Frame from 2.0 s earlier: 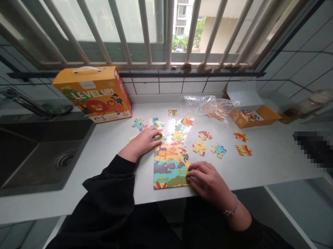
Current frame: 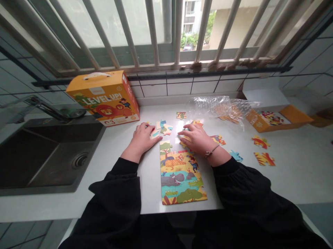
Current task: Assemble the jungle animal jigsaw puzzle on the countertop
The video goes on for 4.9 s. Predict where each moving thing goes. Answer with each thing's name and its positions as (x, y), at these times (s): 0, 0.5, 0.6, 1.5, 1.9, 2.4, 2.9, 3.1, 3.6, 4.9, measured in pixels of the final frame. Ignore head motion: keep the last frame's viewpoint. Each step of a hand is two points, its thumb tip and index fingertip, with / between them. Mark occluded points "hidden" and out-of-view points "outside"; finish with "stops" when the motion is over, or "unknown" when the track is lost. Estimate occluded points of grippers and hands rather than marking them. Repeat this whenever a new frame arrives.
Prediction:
treetop and sky puzzle piece: (167, 129) (167, 129) (167, 129) (167, 129) (168, 130) (173, 131) (174, 146) stops
green, blue and yellow striped puzzle piece: hidden (190, 130) (189, 130) (197, 129) (201, 128) stops
left hand: (161, 137)/(155, 129) (160, 135)/(156, 131) (158, 137)/(154, 130) (169, 134)/(165, 129) (168, 134)/(162, 130) (171, 133)/(167, 134) (169, 145)/(168, 145) (169, 145)/(168, 145) (168, 144)/(169, 145) (194, 190)/(188, 152)
right hand: (181, 138)/(179, 135) (195, 135)/(193, 136) (189, 137)/(188, 135) (185, 137)/(185, 131) (172, 137)/(175, 128) (176, 130)/(172, 127) (175, 139)/(172, 139) (175, 142)/(174, 140) (173, 143)/(175, 141) (203, 119)/(202, 122)

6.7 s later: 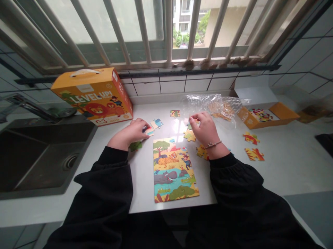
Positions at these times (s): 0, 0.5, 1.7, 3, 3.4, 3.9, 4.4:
partly assembled jungle puzzle: (174, 172) (174, 172) (174, 172) (174, 172) (172, 171) (161, 162) (162, 164)
treetop and sky puzzle piece: (168, 143) (168, 143) (168, 143) (168, 143) (167, 143) (158, 139) (158, 138)
pink and sky-blue puzzle piece: (149, 131) (152, 125) (177, 142) (177, 143) (176, 143) (167, 138) (168, 138)
left hand: (147, 136)/(149, 130) (156, 127)/(149, 124) (205, 208)/(201, 176) (202, 196)/(201, 176) (200, 194)/(200, 175) (184, 184)/(186, 169) (176, 156)/(170, 140)
right hand: (191, 119)/(191, 121) (187, 120)/(188, 122) (177, 136)/(178, 137) (180, 146)/(175, 141) (186, 135)/(183, 135) (175, 141)/(173, 139) (191, 127)/(186, 127)

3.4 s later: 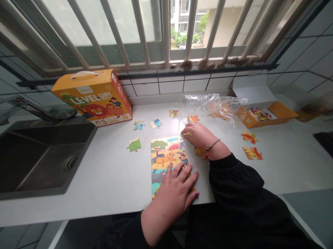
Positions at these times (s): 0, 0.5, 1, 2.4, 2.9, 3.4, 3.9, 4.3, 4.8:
partly assembled jungle puzzle: (171, 170) (160, 162) (162, 164) (157, 160) stops
treetop and sky puzzle piece: (165, 143) (157, 139) (157, 138) (154, 137) stops
pink and sky-blue puzzle piece: (174, 142) (165, 138) (167, 138) (163, 136) stops
green foliage puzzle piece: (134, 145) (134, 145) (134, 145) (138, 137) (177, 129) (174, 124) stops
left hand: (199, 193)/(198, 175) (182, 184)/(185, 168) (175, 156)/(169, 139) (143, 137)/(139, 138) (158, 124)/(156, 122) (143, 128)/(136, 125) (141, 129)/(136, 126) (141, 130)/(134, 127) (140, 126)/(133, 126)
right hand: (185, 135)/(182, 135) (174, 141)/(172, 138) (189, 126)/(185, 127) (192, 125)/(191, 126) (180, 131)/(181, 130) (196, 120)/(197, 114) (194, 121)/(194, 118) stops

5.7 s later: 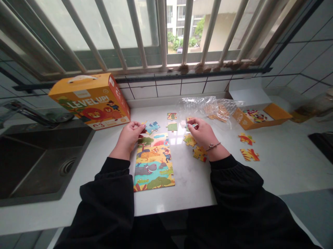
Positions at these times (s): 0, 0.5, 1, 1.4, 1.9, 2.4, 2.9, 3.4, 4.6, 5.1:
blue elephant puzzle piece: (149, 128) (154, 128) (160, 130) (171, 135) (171, 138) (165, 155) (165, 164) stops
blue and cream puzzle piece: (156, 125) (156, 125) (156, 125) (156, 125) (154, 126) (153, 126) (167, 140) (173, 138) (168, 139) (168, 139)
left hand: (148, 125)/(141, 128) (152, 130)/(146, 128) (163, 136)/(155, 132) (167, 137)/(161, 136) (155, 132)/(147, 125) (153, 129)/(147, 126) (168, 136)/(168, 132) (162, 140)/(163, 139) (166, 141)/(169, 140) (166, 141)/(169, 141)
right hand: (189, 126)/(187, 125) (188, 126)/(186, 126) (179, 132)/(178, 132) (173, 136)/(177, 140) (175, 137)/(176, 137) (167, 155)/(167, 151) (170, 139)/(171, 134) (178, 135)/(178, 133) (173, 134)/(174, 132) (178, 135)/(174, 129)

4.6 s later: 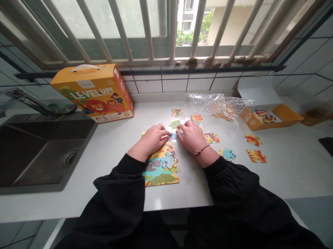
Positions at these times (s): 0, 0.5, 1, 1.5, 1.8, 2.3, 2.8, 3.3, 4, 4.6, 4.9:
partly assembled jungle puzzle: (160, 160) (160, 160) (160, 160) (160, 160) (160, 160) (152, 160) stops
blue elephant puzzle piece: (169, 160) (169, 160) (169, 160) (170, 161) (171, 160) (181, 149) (176, 141) (177, 146) (173, 146) (179, 143) (185, 142)
left hand: (170, 138)/(173, 137) (170, 138)/(173, 137) (170, 140)/(174, 138) (171, 145)/(175, 142) (170, 145)/(174, 142) (164, 145)/(168, 137) (163, 148)/(167, 142) (164, 148)/(167, 143) (166, 149)/(167, 143) stops
right hand: (177, 131)/(178, 129) (182, 132)/(178, 126) (180, 134)/(177, 133) (173, 166)/(167, 159) (174, 168)/(162, 154) (179, 143)/(180, 145) (177, 136)/(178, 139) (176, 138)/(176, 140) (171, 141)/(168, 141) (180, 139)/(179, 136) (185, 138)/(184, 135)

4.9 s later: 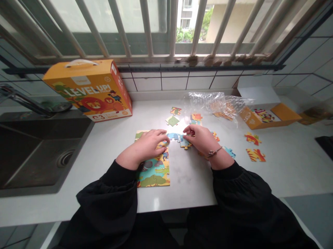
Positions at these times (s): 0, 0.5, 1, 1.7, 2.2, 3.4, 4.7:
blue elephant puzzle piece: (185, 141) (184, 141) (184, 141) (186, 143) (178, 154) (158, 130) (160, 133)
blue and yellow puzzle piece: (229, 152) (229, 152) (229, 152) (229, 152) (229, 152) (227, 155) (172, 142)
left hand: (165, 148)/(169, 144) (165, 148)/(169, 144) (165, 148)/(168, 144) (165, 148)/(168, 143) (165, 148)/(167, 140) (158, 130)/(154, 133) (159, 134)/(156, 136)
right hand: (185, 137)/(184, 134) (185, 137)/(184, 135) (189, 131)/(187, 131) (186, 152)/(182, 139) (181, 166)/(177, 153) (223, 148)/(229, 144) (172, 141)/(173, 138)

